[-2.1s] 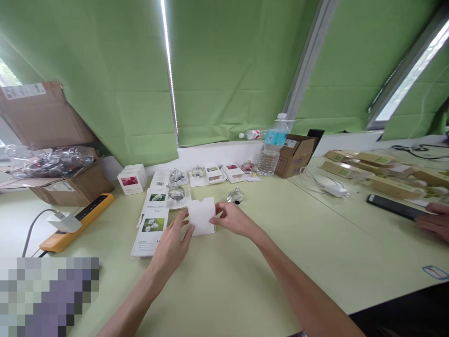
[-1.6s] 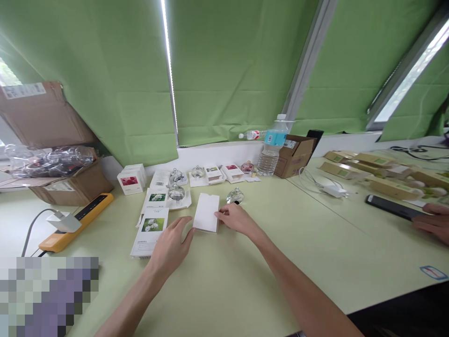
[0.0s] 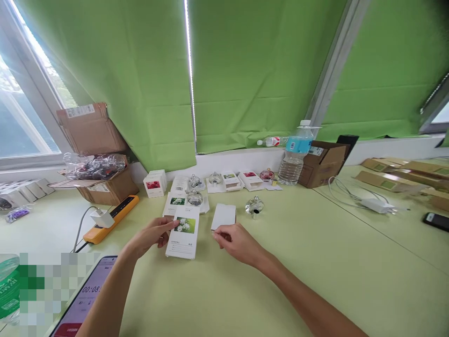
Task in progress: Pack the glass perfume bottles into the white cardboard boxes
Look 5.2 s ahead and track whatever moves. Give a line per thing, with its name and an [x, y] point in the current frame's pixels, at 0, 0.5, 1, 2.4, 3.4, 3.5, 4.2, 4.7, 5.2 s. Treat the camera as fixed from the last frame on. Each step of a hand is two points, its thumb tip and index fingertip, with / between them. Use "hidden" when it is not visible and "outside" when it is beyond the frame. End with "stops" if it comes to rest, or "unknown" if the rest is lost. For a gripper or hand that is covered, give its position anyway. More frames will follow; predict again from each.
white box with green flower print: [183, 233] [196, 234] [201, 232] [209, 230] stops
left hand: [180, 222]/[178, 233] [199, 229]/[199, 227] [195, 220]/[187, 225] [202, 229]/[205, 216] [204, 227]/[196, 223] [204, 227]/[196, 224] [204, 227]/[200, 211] [204, 228]/[200, 211] [204, 228]/[200, 215]
right hand: [216, 234]/[218, 247] [207, 241]/[204, 227] [209, 244]/[204, 233] [220, 218]/[215, 218] [225, 214]/[221, 213] [225, 215]/[220, 213] [226, 216]/[224, 209] [225, 217]/[217, 209] [224, 217]/[217, 212]

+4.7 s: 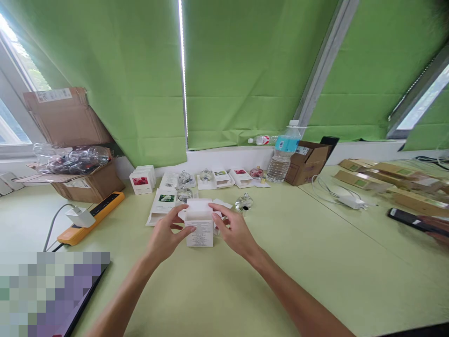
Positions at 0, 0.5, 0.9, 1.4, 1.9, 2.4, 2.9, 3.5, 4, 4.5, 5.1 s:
plain white cardboard insert: [221, 204] [221, 204] [221, 204] [221, 204] [221, 204] [221, 204] [221, 204] [216, 216] stops
white box with green flower print: [200, 228] [200, 229] [200, 229] [200, 229] [199, 230] [199, 230] [195, 230] [190, 227] stops
left hand: [193, 225]/[190, 208] [193, 226]/[190, 212] [194, 227]/[190, 213] [195, 228]/[190, 211] [196, 227]/[191, 213] [188, 217]/[190, 210] [189, 218]/[184, 203] [184, 215]/[176, 202] stops
right hand: [216, 215]/[208, 206] [215, 214]/[208, 209] [215, 214]/[207, 209] [214, 215]/[207, 209] [213, 215]/[207, 211] [214, 214]/[207, 209] [222, 205]/[216, 200] [224, 213]/[230, 201] [218, 217]/[226, 202] [217, 218]/[223, 201] [219, 209]/[226, 195]

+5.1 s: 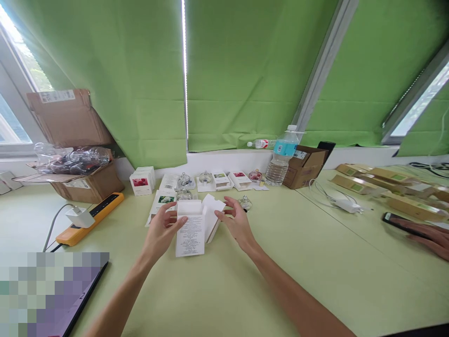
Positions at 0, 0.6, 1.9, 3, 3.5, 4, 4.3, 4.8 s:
plain white cardboard insert: [213, 216] [212, 217] [214, 216] [229, 193] [221, 197] [218, 200] stops
white box with green flower print: [190, 231] [190, 232] [187, 228] [198, 245] [202, 249] [204, 252] stops
left hand: [186, 217]/[178, 203] [186, 217]/[179, 203] [183, 214]/[175, 203] [194, 224]/[193, 212] [196, 227]/[193, 215] [198, 230]/[196, 223] [198, 232]/[196, 222] [201, 236]/[201, 217]
right hand: [218, 211]/[225, 198] [212, 217]/[213, 215] [218, 219]/[217, 213] [233, 198]/[232, 194] [228, 203]/[226, 197] [224, 204]/[222, 201] [225, 204]/[223, 200] [223, 207]/[221, 202]

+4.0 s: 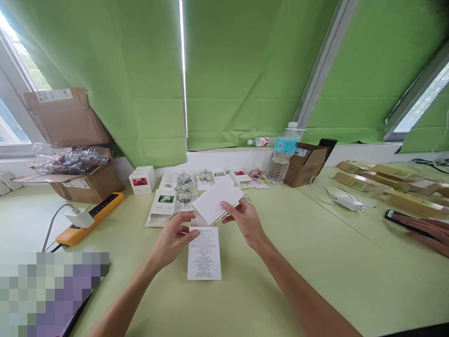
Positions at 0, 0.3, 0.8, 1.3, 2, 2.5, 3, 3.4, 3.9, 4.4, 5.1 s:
plain white cardboard insert: [218, 199] [219, 200] [217, 202] [215, 204] [213, 206] [212, 208] [213, 209] [215, 210] [214, 211] stops
white box with green flower print: [204, 252] [205, 253] [206, 254] [205, 254] [205, 255] [207, 257] [208, 259] [208, 262] [209, 263] stops
left hand: [198, 230]/[196, 222] [198, 231]/[196, 221] [201, 235]/[201, 216] [200, 234]/[200, 216] [200, 234]/[196, 221] [200, 231]/[199, 221] [201, 234]/[200, 221] [199, 227]/[205, 219] stops
right hand: [224, 204]/[222, 200] [225, 203]/[223, 199] [223, 206]/[221, 201] [224, 206]/[224, 194] [223, 207]/[221, 199] [225, 205]/[221, 198] [226, 205]/[222, 202] [225, 205]/[221, 203] [225, 206]/[220, 204] [224, 207]/[220, 206] [224, 207]/[221, 209]

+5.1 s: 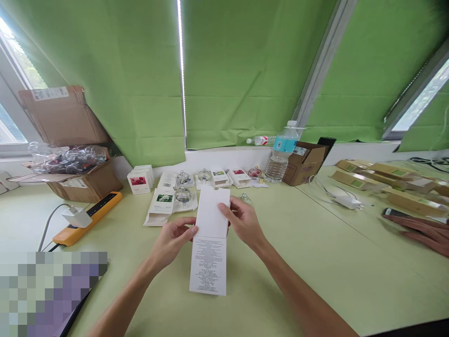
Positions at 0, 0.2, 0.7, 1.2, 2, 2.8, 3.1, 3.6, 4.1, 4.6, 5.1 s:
plain white cardboard insert: [213, 213] [213, 214] [211, 216] [207, 219] [204, 218] [200, 219] stops
white box with green flower print: [208, 265] [208, 265] [207, 266] [203, 259] [202, 250] [200, 235] stops
left hand: [198, 228]/[204, 218] [199, 228]/[204, 218] [199, 229]/[205, 218] [197, 227]/[202, 214] [195, 226]/[195, 211] [192, 223]/[190, 208] [190, 223]/[190, 212] [190, 223]/[192, 217] [189, 224]/[193, 219] [190, 225]/[194, 223] [191, 228]/[197, 227]
right hand: [222, 206]/[219, 208] [221, 207]/[219, 210] [221, 208]/[220, 215] [217, 214]/[214, 217] [217, 214]/[215, 215] [214, 218]/[211, 219] [214, 220]/[212, 223] [213, 221]/[211, 221] [213, 222]/[209, 222] [212, 223]/[203, 222] [209, 228]/[203, 230]

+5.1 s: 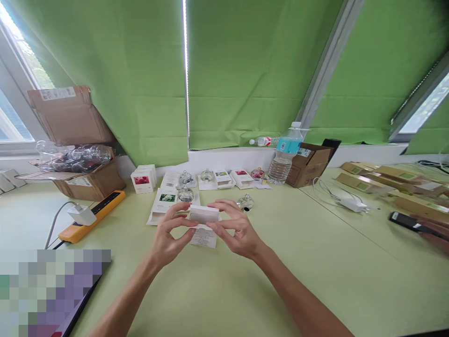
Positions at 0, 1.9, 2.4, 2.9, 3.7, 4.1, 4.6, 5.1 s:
right hand: [213, 227]/[207, 230] [212, 228]/[207, 223] [212, 229]/[207, 223] [212, 229]/[206, 223] [213, 226]/[209, 212] [212, 225]/[213, 206] [211, 224]/[210, 219] [214, 219]/[212, 211]

